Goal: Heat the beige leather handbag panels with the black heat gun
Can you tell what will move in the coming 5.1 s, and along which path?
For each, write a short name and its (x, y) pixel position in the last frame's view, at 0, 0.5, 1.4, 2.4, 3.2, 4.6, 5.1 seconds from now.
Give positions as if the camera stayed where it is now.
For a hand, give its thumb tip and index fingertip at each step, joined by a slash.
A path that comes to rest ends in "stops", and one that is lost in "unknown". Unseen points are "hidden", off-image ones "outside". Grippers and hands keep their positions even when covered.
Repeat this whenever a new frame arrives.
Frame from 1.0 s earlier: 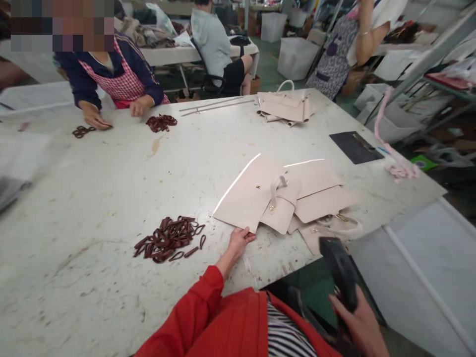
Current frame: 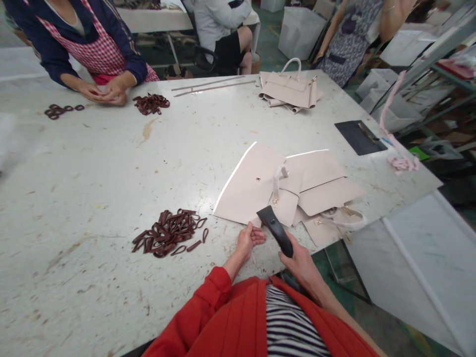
black heat gun with hose: (279, 233) (296, 247) (301, 235) (313, 254) (303, 250) (332, 254) (352, 253)
beige leather handbag panel: (257, 188) (255, 183) (275, 191) (268, 198) (269, 197) (268, 196) (259, 197)
left hand: (253, 226)/(260, 233) (250, 224)/(256, 214) (271, 220)/(278, 217) (263, 238)/(269, 232) (267, 238)/(273, 230) (205, 219)/(203, 204) (277, 218)/(284, 203)
right hand: (285, 254)/(282, 233) (299, 267)/(299, 246) (308, 259)/(304, 234) (321, 277)/(314, 255) (310, 270)/(306, 247) (330, 272)/(334, 257) (348, 271)/(352, 260)

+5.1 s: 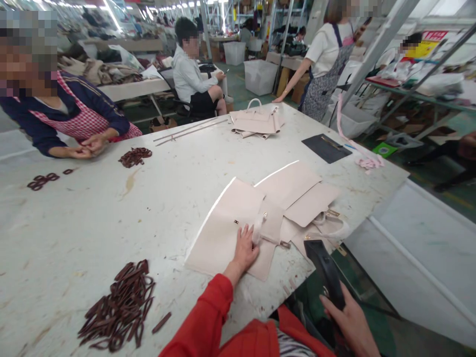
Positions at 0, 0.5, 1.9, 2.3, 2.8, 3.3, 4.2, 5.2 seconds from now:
black heat gun with hose: (327, 274) (294, 235) (298, 236) (294, 232) (292, 238) (285, 232) (282, 290) (293, 291)
beige leather handbag panel: (237, 231) (231, 238) (230, 232) (234, 235) (237, 242) (234, 243) (225, 239) (227, 240)
left hand: (255, 249)/(259, 232) (233, 259)/(240, 242) (270, 221)/(273, 222) (269, 215)/(270, 218) (269, 221)/(271, 221) (266, 220)/(267, 220) (244, 276)/(250, 269) (252, 304)/(252, 297)
right hand: (324, 296)/(331, 281) (293, 243)/(294, 231) (300, 252)/(302, 237) (301, 258)/(296, 234) (298, 264)/(294, 235) (292, 260)/(290, 232) (293, 318)/(284, 285) (302, 324)/(299, 287)

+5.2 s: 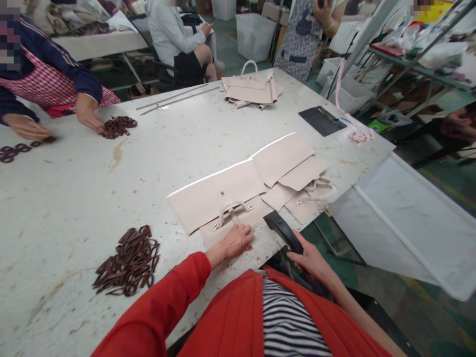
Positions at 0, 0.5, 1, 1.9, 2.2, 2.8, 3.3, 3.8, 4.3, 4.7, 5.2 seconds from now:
black heat gun with hose: (285, 232) (309, 232) (276, 237) (278, 222) (301, 225) (320, 209) (342, 202) (304, 184) (296, 194) (302, 209) (299, 249)
beige leather handbag panel: (223, 203) (221, 200) (219, 202) (214, 211) (195, 188) (176, 168) stops
beige leather handbag panel: (289, 166) (289, 166) (289, 166) (289, 166) (289, 166) (289, 166) (284, 157) (253, 188) (244, 197) (252, 207) (257, 201)
left hand: (249, 247)/(249, 242) (249, 242)/(250, 241) (243, 204)/(242, 198) (241, 214)/(240, 205) (212, 187)/(211, 184) (242, 177)/(246, 168) (279, 147)/(283, 147) (281, 155)/(285, 152) (272, 168)/(277, 169) (270, 232)/(270, 234) (272, 253)/(274, 227)
right hand: (292, 253)/(290, 230) (310, 256)/(313, 232) (291, 273)/(280, 234) (282, 254)/(282, 218) (300, 246)/(305, 222) (314, 222)/(323, 213) (335, 212)/(342, 211) (312, 210)/(310, 183) (301, 220)/(302, 187) (311, 232)/(308, 208) (310, 272)/(300, 248)

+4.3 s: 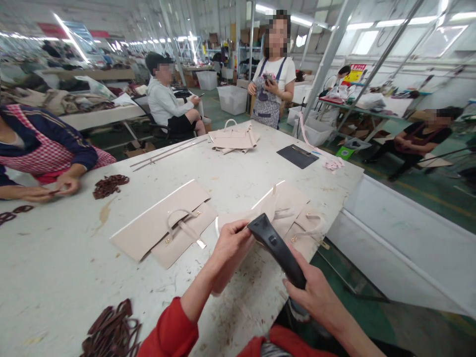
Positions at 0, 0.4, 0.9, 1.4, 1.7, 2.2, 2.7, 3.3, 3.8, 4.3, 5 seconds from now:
black heat gun with hose: (279, 250) (292, 259) (301, 306) (296, 329) (296, 310) (262, 289) (249, 255) (251, 229) (262, 211) (269, 209) (280, 207)
beige leather handbag panel: (238, 248) (249, 256) (255, 247) (253, 258) (252, 253) (247, 256) (237, 253) (229, 255) (232, 252) (235, 251) (248, 236)
left hand: (253, 230)/(259, 228) (268, 288)/(269, 291) (276, 316)/(273, 280) (273, 323)/(269, 286) (259, 315)/(266, 301) (250, 321)/(257, 311) (238, 316)/(244, 311) (250, 267)/(250, 252) (243, 266)/(248, 252) (244, 266)/(250, 252) (261, 211)/(263, 211)
right hand: (287, 279)/(282, 243) (304, 286)/(298, 257) (318, 337)/(303, 304) (310, 355)/(298, 318) (311, 341)/(300, 305) (275, 311)/(262, 283) (256, 274)/(254, 251) (257, 239)/(252, 228) (264, 220)/(264, 210) (272, 219)/(272, 210) (286, 219)/(280, 208)

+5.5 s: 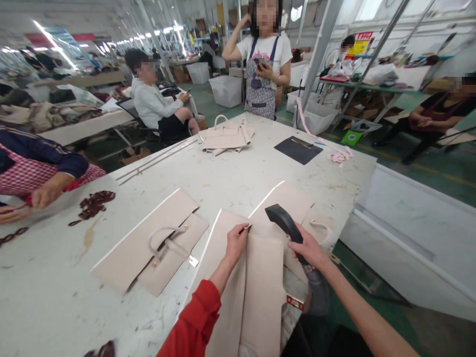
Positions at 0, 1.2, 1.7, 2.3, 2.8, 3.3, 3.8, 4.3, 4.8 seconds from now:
black heat gun with hose: (286, 224) outside outside outside outside (257, 350) (223, 348) outside outside
beige leather handbag panel: (242, 286) outside outside outside outside (166, 352) (188, 319) (186, 333) outside
left hand: (245, 228)/(249, 224) (188, 349)/(200, 314) outside outside outside (118, 302)/(147, 281) outside outside outside
right hand: (290, 243)/(288, 221) outside outside unknown

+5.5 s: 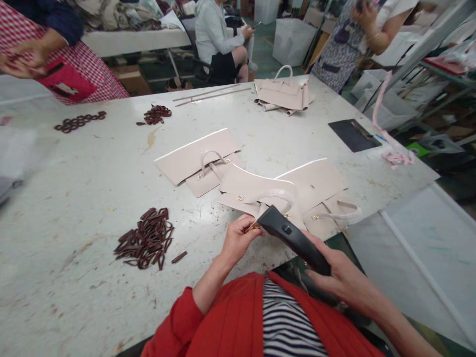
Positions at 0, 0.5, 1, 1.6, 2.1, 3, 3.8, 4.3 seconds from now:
black heat gun with hose: (295, 239) (263, 205) (321, 194) (321, 178) (304, 183) (359, 194) (318, 206) (315, 210)
beige leather handbag panel: (258, 198) (229, 205) (204, 235) (268, 253) (271, 246) (290, 234) (270, 243) (268, 250)
left hand: (263, 232)/(264, 232) (230, 237)/(223, 238) (186, 194)/(196, 171) (297, 194)/(296, 192) (278, 205)/(279, 203) (292, 214)/(299, 213) (298, 226)/(298, 227) (294, 227)/(294, 231)
right hand: (313, 271)/(298, 233) (262, 236)/(261, 216) (312, 210)/(329, 170) (317, 216)/(331, 162) (294, 205)/(315, 170) (347, 197)/(337, 193) (304, 214)/(305, 208) (302, 222)/(302, 215)

